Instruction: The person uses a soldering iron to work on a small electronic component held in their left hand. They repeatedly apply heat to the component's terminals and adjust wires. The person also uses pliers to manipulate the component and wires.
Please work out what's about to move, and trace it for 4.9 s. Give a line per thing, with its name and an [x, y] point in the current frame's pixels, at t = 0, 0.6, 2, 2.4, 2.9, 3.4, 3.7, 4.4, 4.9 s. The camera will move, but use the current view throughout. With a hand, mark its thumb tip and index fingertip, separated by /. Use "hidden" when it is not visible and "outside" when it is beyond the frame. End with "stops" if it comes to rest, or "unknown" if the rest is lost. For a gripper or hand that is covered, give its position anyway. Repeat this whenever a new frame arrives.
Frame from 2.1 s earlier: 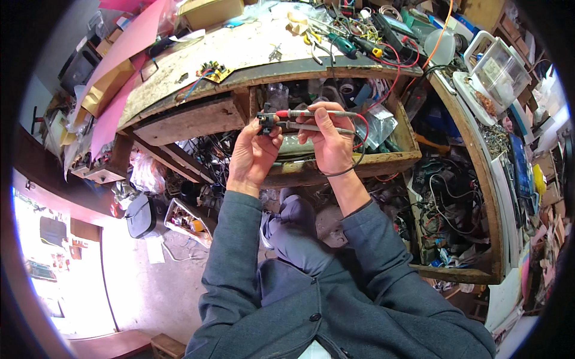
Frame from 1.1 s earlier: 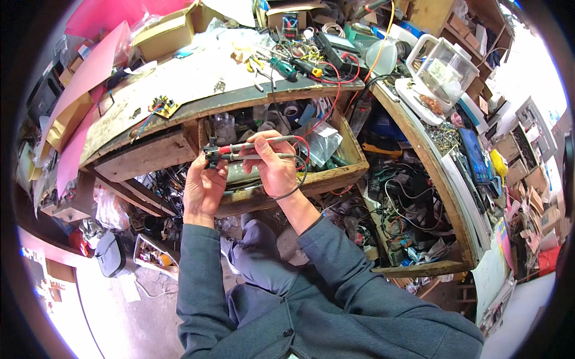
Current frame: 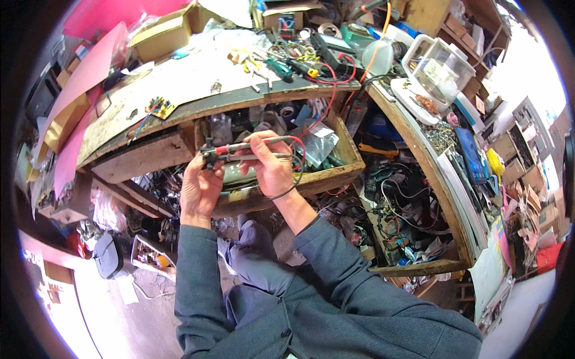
small black rotary switch: [209, 155] [227, 149] [236, 154] [237, 154] [237, 154] [238, 156] [236, 155] [222, 149] [211, 151]
pair of multimeter probes: [246, 151] [308, 128] [320, 162] stops
left hand: [200, 156]/[209, 150] [226, 149]/[222, 138] [236, 155]/[231, 144] [235, 154]/[230, 144] [235, 154]/[232, 145] [235, 155]/[233, 146] [234, 152]/[233, 144] [234, 151]/[222, 136] [222, 150]/[200, 138]
right hand: [256, 138]/[249, 141] [297, 118]/[302, 125] [249, 150]/[250, 153] [249, 150]/[250, 153] [249, 152]/[250, 154] [247, 154]/[249, 156] [246, 153]/[248, 155] [278, 156]/[279, 151] [272, 156]/[271, 152]

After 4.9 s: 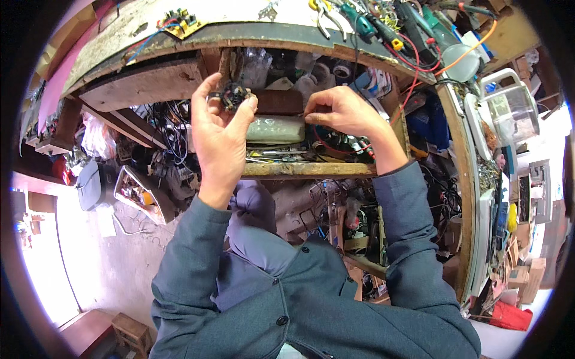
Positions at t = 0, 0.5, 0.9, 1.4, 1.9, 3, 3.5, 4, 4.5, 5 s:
small black rotary switch: [234, 96] [219, 100] [221, 98] [236, 98] [238, 93] [261, 99] [257, 99] [258, 99] stops
thin metal hand tool: hidden hidden hidden [274, 156] [302, 135] [303, 92] [310, 85] [315, 80] [287, 96] [287, 98]
left hand: [252, 99]/[222, 75] [238, 106]/[205, 81] [238, 105]/[206, 82] [254, 102]/[228, 79] [255, 95]/[235, 77] [268, 103]/[262, 89] [266, 103]/[259, 87] [269, 104]/[260, 89] [267, 107]/[264, 88] [268, 107]/[266, 89]
right hand: [310, 121]/[308, 114] [315, 154]/[312, 149] [313, 165]/[314, 158] [292, 164]/[290, 154] [313, 143]/[284, 126] [300, 96]/[298, 89] [303, 94]/[304, 75] [305, 96]/[302, 89] [295, 107]/[297, 99] [291, 111]/[293, 102]

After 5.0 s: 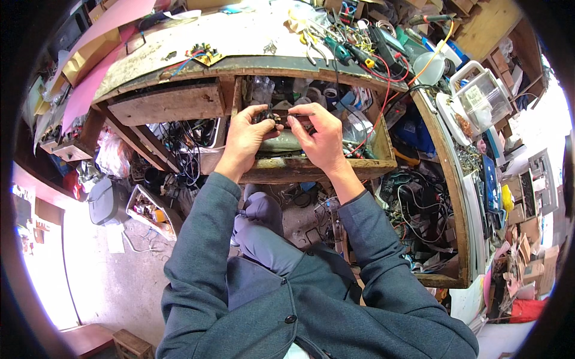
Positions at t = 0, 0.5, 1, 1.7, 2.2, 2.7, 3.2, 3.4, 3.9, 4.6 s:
thin metal hand tool: [288, 110] [290, 119] [292, 119] [283, 118] [284, 120] [283, 119] [282, 117] [279, 116] [275, 117] [273, 117]
right hand: [292, 120]/[293, 113] [291, 123]/[294, 116] [288, 120]/[295, 116] [292, 125]/[290, 117] [295, 133]/[293, 121] [290, 126]/[299, 128] [291, 127]/[292, 119] [290, 133]/[290, 124] [287, 135]/[289, 130] [281, 128]/[284, 128]

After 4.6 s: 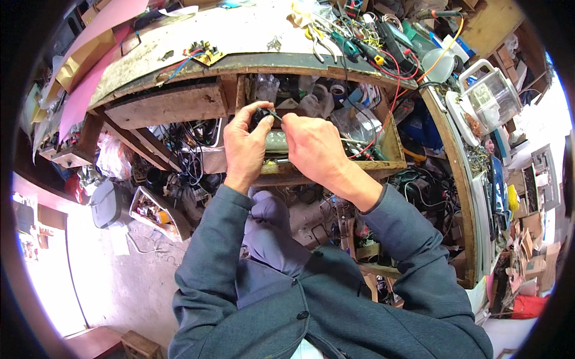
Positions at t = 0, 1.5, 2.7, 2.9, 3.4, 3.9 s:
small black rotary switch: [263, 116] [261, 118] [260, 117] [259, 116] [260, 111] [277, 121]
thin metal hand tool: [279, 118] [273, 116] [275, 115] [275, 116] [278, 108] [294, 102]
left hand: [273, 119]/[272, 106] [267, 117]/[265, 106] [267, 117]/[265, 106] [267, 116]/[265, 105] [266, 111]/[263, 101] [271, 110]/[285, 107]
right hand: [289, 130]/[292, 131] [288, 134]/[287, 123] [291, 129]/[291, 128] [281, 120]/[282, 129] [280, 109]/[279, 124] [295, 107]/[289, 108]

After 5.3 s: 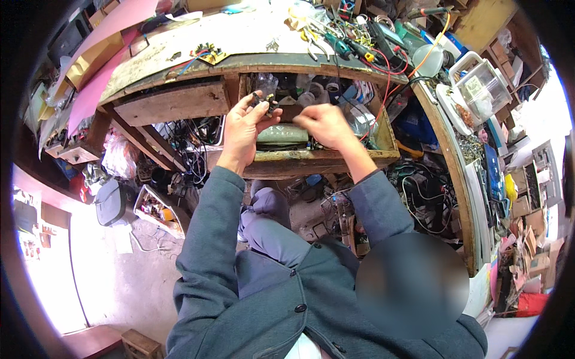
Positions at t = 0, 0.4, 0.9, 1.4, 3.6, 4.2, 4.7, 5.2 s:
small black rotary switch: [264, 103] [266, 111] [274, 107] [270, 107] [269, 109] [270, 107] [274, 102] [276, 102]
pair of multimeter probes: hidden [343, 130] [343, 103] [317, 104] [326, 123] [318, 130] [318, 130] hidden
small metal cover plate: [272, 45] [272, 45] [272, 45] [272, 45] [272, 45] [270, 45] [292, 83] [279, 91]
left hand: [264, 103]/[264, 93] [271, 107]/[261, 90] [275, 108]/[275, 95] [260, 103]/[283, 105] [279, 116]/[263, 95] [278, 115]/[269, 96] [275, 115]/[271, 93] [272, 107]/[274, 93]
right hand: [297, 120]/[301, 119] [345, 136]/[345, 131] [339, 100]/[336, 91] [314, 102]/[310, 93] [339, 123]/[334, 121] [266, 47]/[274, 40] [302, 86]/[296, 75] [287, 98]/[284, 83]

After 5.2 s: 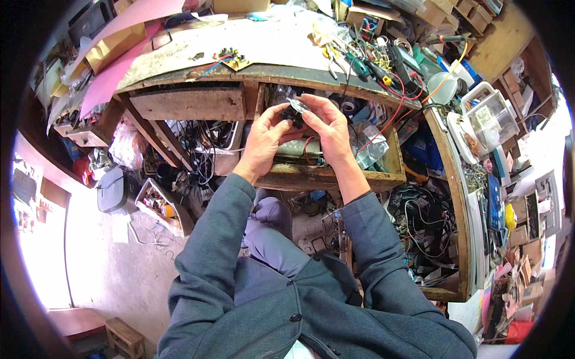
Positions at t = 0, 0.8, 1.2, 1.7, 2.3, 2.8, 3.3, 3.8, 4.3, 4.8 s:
small metal cover plate: [298, 106] [299, 109] [298, 109] [298, 112] [293, 114] [296, 114] [296, 117] [302, 110] [299, 115] [299, 118]
left hand: [289, 120]/[292, 106] [290, 117]/[288, 109] [285, 115]/[289, 113] [285, 114]/[289, 117] [281, 110]/[287, 120] [287, 114]/[291, 121] [296, 132]/[293, 113] [286, 113]/[283, 107] [295, 129]/[291, 110] [295, 131]/[294, 113]
right hand: [305, 113]/[303, 98] [308, 113]/[302, 106] [305, 118]/[304, 110] [304, 120]/[305, 115] [308, 125]/[303, 114] [301, 128]/[308, 110] [305, 131]/[306, 115] [309, 129]/[309, 114] [308, 126]/[309, 106] [304, 129]/[304, 109]

